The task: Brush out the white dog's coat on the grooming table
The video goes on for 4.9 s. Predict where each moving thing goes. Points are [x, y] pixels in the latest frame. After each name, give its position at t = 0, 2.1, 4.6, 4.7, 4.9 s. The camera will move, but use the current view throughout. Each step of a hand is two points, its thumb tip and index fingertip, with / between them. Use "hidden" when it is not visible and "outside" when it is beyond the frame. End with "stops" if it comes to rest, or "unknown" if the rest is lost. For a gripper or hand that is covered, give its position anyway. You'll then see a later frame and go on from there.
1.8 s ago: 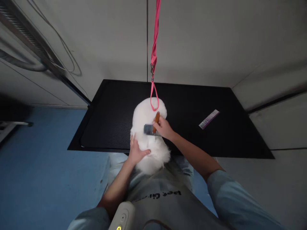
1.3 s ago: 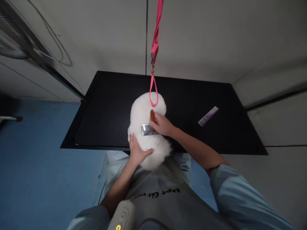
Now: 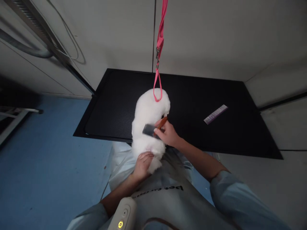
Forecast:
slicker brush with wooden handle: [155, 128] [170, 145] [152, 142] [154, 135] [151, 139]
left hand: [153, 166]/[156, 158] [149, 150]/[145, 146] [151, 150]/[147, 148] stops
right hand: [154, 131]/[155, 127] [169, 146]/[170, 144] [154, 134]/[155, 132] [153, 135]/[154, 133] [152, 133]/[153, 130]

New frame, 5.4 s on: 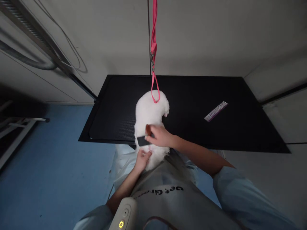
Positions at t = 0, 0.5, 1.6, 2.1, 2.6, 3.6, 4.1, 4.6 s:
slicker brush with wooden handle: [147, 137] [160, 129] [195, 145] [171, 144] [193, 136] [184, 153] [197, 157] [167, 143]
fluffy white dog: [150, 124] [149, 127] hidden [154, 123] [156, 123] [156, 122] [159, 120] [159, 119]
right hand: [147, 135]/[148, 132] [157, 131]/[159, 129] [196, 142]/[195, 143] [183, 139]/[183, 137] [190, 135]/[190, 135] [187, 156]/[187, 155] [194, 157]/[193, 157] [178, 148]/[180, 150]

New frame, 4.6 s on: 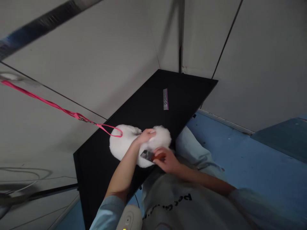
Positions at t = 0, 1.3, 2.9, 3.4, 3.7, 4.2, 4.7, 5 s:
slicker brush with wooden handle: [152, 156] [180, 133] [185, 138] [189, 138] [189, 135] [165, 130] [158, 135] [157, 126]
left hand: [156, 134]/[156, 135] [153, 143]/[156, 140] [157, 146]/[163, 147] [158, 145]/[160, 146] unknown
right hand: [162, 150]/[163, 150] [179, 135]/[179, 135] [183, 141]/[184, 141] [185, 140]/[186, 140] [185, 138]/[185, 137] [168, 128]/[167, 127] [160, 127]/[160, 125] [156, 124]/[155, 124]

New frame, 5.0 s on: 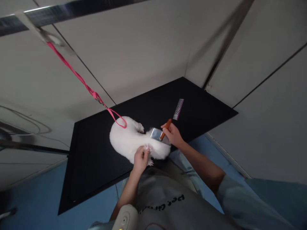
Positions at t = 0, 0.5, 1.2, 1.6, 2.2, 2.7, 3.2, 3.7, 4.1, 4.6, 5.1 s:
slicker brush with wooden handle: [161, 134] [157, 141] [153, 143] [152, 161] [154, 161] [157, 156] [158, 141] [149, 137] [148, 160] [143, 147] [162, 140]
fluffy white dog: [135, 142] [135, 142] [133, 142] [131, 147] [133, 146] [134, 146] stops
left hand: [148, 149]/[148, 154] [148, 150]/[149, 151] [139, 151]/[141, 150] [137, 163]/[137, 161] [139, 159]/[145, 165] [140, 160]/[145, 167] [151, 163]/[143, 159] [153, 164]/[140, 156] [153, 163]/[139, 156] [153, 163]/[139, 156] [153, 163]/[144, 156]
right hand: [162, 132]/[160, 131] [157, 134]/[157, 134] [146, 139]/[148, 140] [150, 149]/[149, 151] [156, 148]/[156, 146] [160, 150]/[159, 147] [157, 141]/[157, 139] [148, 142]/[148, 139] [143, 149]/[144, 147] [141, 146]/[143, 144] [161, 142]/[161, 138]

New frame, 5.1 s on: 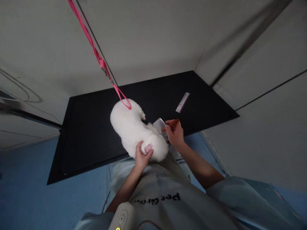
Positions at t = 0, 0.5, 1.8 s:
slicker brush with wooden handle: [165, 128] [164, 143] [164, 154]
fluffy white dog: [135, 132] [135, 130] [138, 122]
left hand: [151, 150]/[142, 142] [147, 145]/[144, 148] [159, 128]/[162, 122]
right hand: [163, 130]/[164, 126] [171, 141]/[171, 138] [172, 159]/[167, 159]

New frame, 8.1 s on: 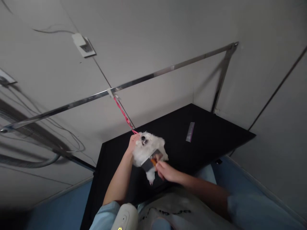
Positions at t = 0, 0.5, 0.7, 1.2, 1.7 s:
slicker brush with wooden handle: [153, 162] [150, 173] [148, 157] [153, 179] [152, 158]
left hand: [142, 133]/[139, 141] [132, 135]/[132, 140] [132, 134]/[133, 139] [137, 133]/[136, 141] [139, 135]/[136, 145]
right hand: [153, 159]/[156, 167] [151, 169]/[155, 176] [147, 167]/[150, 169] [150, 174]/[153, 177] [152, 172]/[155, 172]

